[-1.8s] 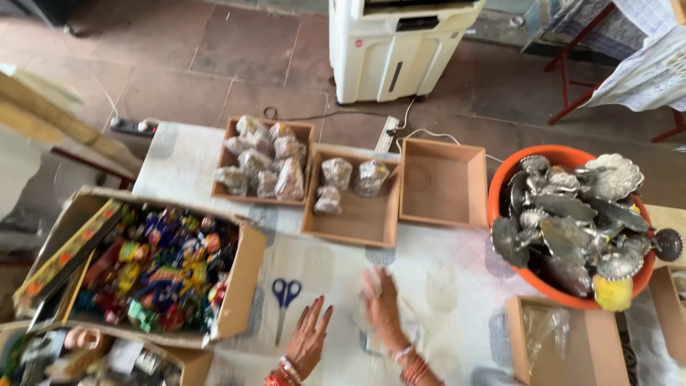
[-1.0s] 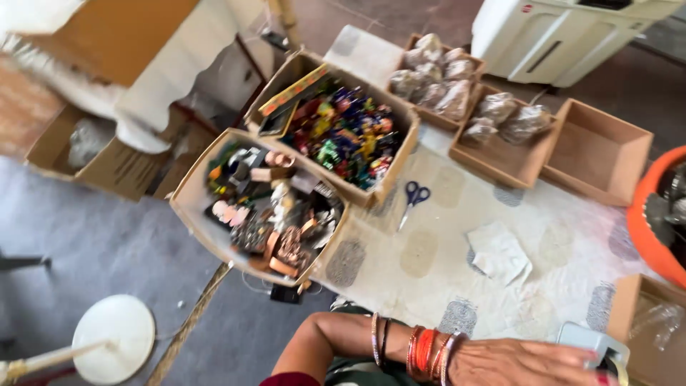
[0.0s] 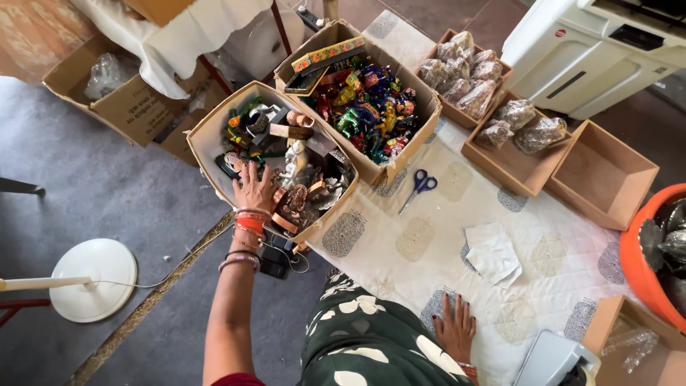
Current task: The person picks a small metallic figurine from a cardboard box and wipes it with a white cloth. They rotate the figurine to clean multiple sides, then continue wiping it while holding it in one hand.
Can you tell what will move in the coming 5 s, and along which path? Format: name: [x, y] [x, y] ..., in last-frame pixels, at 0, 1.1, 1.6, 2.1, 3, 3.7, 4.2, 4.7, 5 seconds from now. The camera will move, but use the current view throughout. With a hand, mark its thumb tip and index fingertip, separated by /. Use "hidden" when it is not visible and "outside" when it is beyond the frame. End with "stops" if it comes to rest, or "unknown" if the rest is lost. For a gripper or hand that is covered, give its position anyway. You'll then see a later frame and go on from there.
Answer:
metallic Ganesha figurine: hidden hidden hidden hidden hidden [269, 121] [268, 121] [263, 108] [274, 109]
dark studded trinket box: hidden [235, 139] [262, 185] stops
small box with blue top: [258, 124] [258, 124] [258, 124] [268, 113] [256, 130] hidden hidden hidden [260, 146]
left hand: [271, 200]/[264, 163] [228, 165]/[226, 127] [258, 200]/[272, 176] [270, 157]/[273, 120] [276, 154]/[259, 134] [259, 123]/[258, 113] [256, 119]/[253, 122] [245, 104]/[244, 102] [252, 108]/[256, 105]

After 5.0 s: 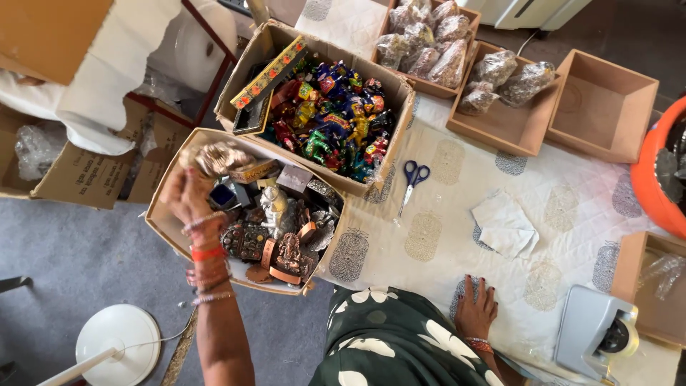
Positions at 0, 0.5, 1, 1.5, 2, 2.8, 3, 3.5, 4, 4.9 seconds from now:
metallic Ganesha figurine: [218, 159] [427, 252] [517, 290] [553, 295] [536, 286] [505, 271] [498, 268] [485, 282] [483, 286] [511, 307]
white cloth: [505, 225] [505, 225] [505, 225] [505, 225] [505, 225] [468, 212] [460, 228] [530, 250] [518, 281] [544, 286]
left hand: [192, 167]/[194, 162] [390, 241]/[399, 242] [471, 276]/[472, 275] [524, 312]/[522, 266] [504, 298]/[511, 271] [477, 272]/[481, 256] [473, 272]/[476, 252] [453, 253]/[467, 259] [459, 256]/[464, 270] [491, 277]/[494, 274]
right hand: [461, 298]/[468, 276] [457, 283]/[475, 250] [491, 298]/[506, 266] [500, 304]/[549, 282] [543, 286]/[530, 270] [472, 237]/[470, 220] [467, 254]/[460, 244] [535, 291]/[538, 271] [508, 319]/[503, 299] [519, 310]/[537, 291]

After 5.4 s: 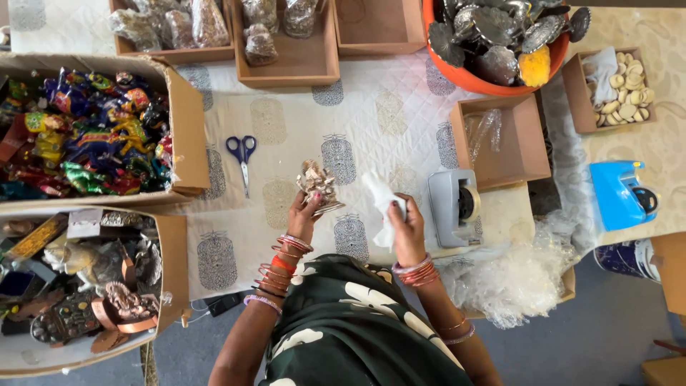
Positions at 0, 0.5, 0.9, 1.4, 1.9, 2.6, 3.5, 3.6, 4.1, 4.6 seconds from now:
metallic Ganesha figurine: [318, 188] [324, 162] stops
white cloth: [384, 204] [370, 226] [377, 201] [322, 190] [347, 211] [331, 172] [318, 178] [323, 182] [325, 186] [354, 184]
left hand: [315, 196]/[317, 189] [335, 180]/[325, 154] [327, 176]/[319, 149] [315, 192]/[312, 186] [332, 198]/[339, 191] [308, 153]/[311, 146] [295, 155]/[302, 150] [307, 153]/[313, 150] [302, 159]/[307, 156] [317, 202]/[322, 194]
right hand: [390, 206]/[388, 199] [383, 239]/[379, 236] [379, 213]/[384, 196] [329, 219]/[323, 198] [352, 230]/[345, 218] [345, 195]/[345, 186] [339, 192]/[340, 184] [341, 198]/[341, 187] [340, 196]/[343, 190] [369, 172]/[367, 168]

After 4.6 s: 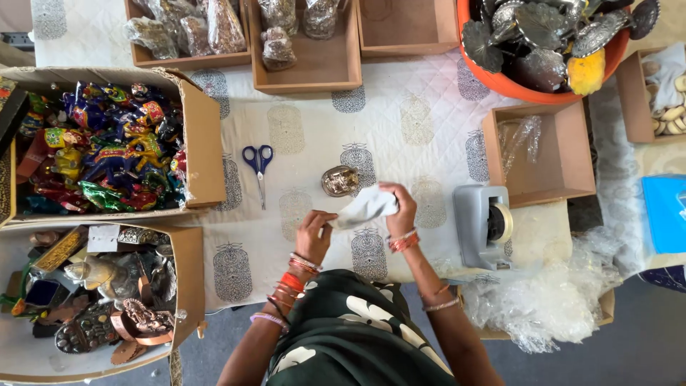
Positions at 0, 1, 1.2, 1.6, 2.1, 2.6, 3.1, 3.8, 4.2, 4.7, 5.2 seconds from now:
metallic Ganesha figurine: [340, 181] [340, 181] [340, 181] [340, 181] [340, 181] [340, 181] [340, 181] [340, 181] [340, 181] [348, 194] [350, 202]
white cloth: [367, 206] [360, 176] [360, 181] [361, 175] [364, 175] [372, 181] [354, 178] [361, 174] [377, 180] [367, 198] [374, 216]
left hand: [327, 223]/[333, 215] [353, 207]/[352, 202] [343, 209]/[343, 203] [349, 210]/[350, 205] [339, 220]/[341, 215] [340, 224]/[343, 220] [333, 215]/[337, 205] [342, 222]/[345, 216] [333, 202]/[307, 172] [350, 207]/[342, 182] [360, 217]/[348, 184]
right hand: [384, 190]/[382, 186] [369, 162]/[360, 153] [367, 161]/[359, 156] [383, 153]/[373, 152] [381, 162]/[372, 158] [390, 162]/[380, 158] [364, 161]/[351, 151] [370, 157]/[360, 151] [395, 167]/[394, 167] [363, 196]/[361, 188] [372, 219]/[378, 204]

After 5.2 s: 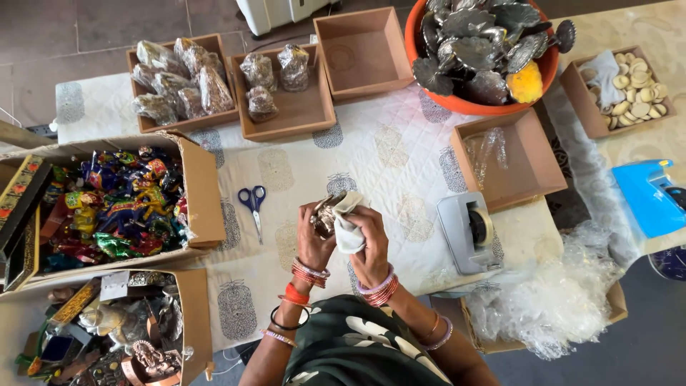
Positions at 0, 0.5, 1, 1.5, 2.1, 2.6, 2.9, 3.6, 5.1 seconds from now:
white cloth: [348, 223] [360, 223] [368, 232] [358, 244] [350, 247] [350, 251] [345, 245] [357, 239] [351, 252]
left hand: [343, 231]/[325, 202] [356, 244]/[330, 210] [356, 254]/[329, 222] [358, 257]/[333, 228] [345, 250]/[327, 228] [317, 236]/[326, 215] [312, 218]/[326, 224] [319, 221]/[325, 206] [318, 224]/[312, 199]
right hand: [348, 226]/[350, 212] [355, 228]/[362, 213] [359, 241]/[365, 223] [357, 254]/[363, 238] [359, 257]/[354, 241] [353, 260]/[341, 251] [343, 253]/[339, 236] [348, 245]/[352, 226] [344, 257]/[347, 242]

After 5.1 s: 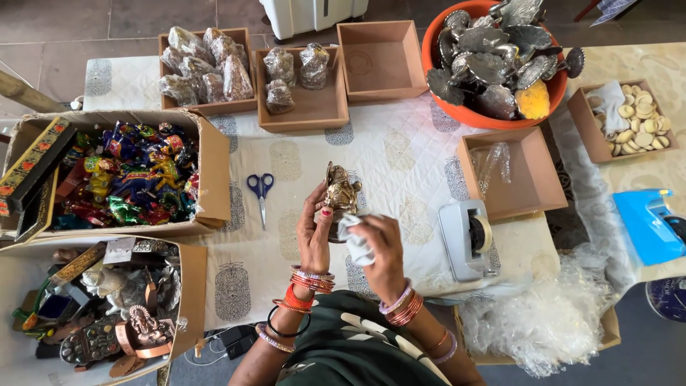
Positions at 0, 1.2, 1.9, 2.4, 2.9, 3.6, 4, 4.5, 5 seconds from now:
metallic Ganesha figurine: [340, 202] [330, 200] [333, 210] [330, 208] [325, 211] [326, 208] [329, 211] [332, 216] [335, 219]
white cloth: [356, 238] [346, 248] [372, 228] [354, 234] [368, 226] [360, 237] [363, 240] [371, 246] [363, 244]
left hand: [327, 207]/[323, 185] [315, 211]/[316, 189] [331, 220]/[322, 191] [337, 222]/[322, 193] [317, 216]/[313, 191] [320, 216]/[313, 197] [323, 219]/[315, 199] [312, 216]/[322, 199] [313, 217]/[326, 200]
right hand: [348, 243]/[353, 226] [338, 255]/[340, 243] [357, 234]/[361, 218] [344, 243]/[352, 222] [354, 236]/[357, 221] [344, 249]/[350, 237] [351, 243]/[353, 230] stops

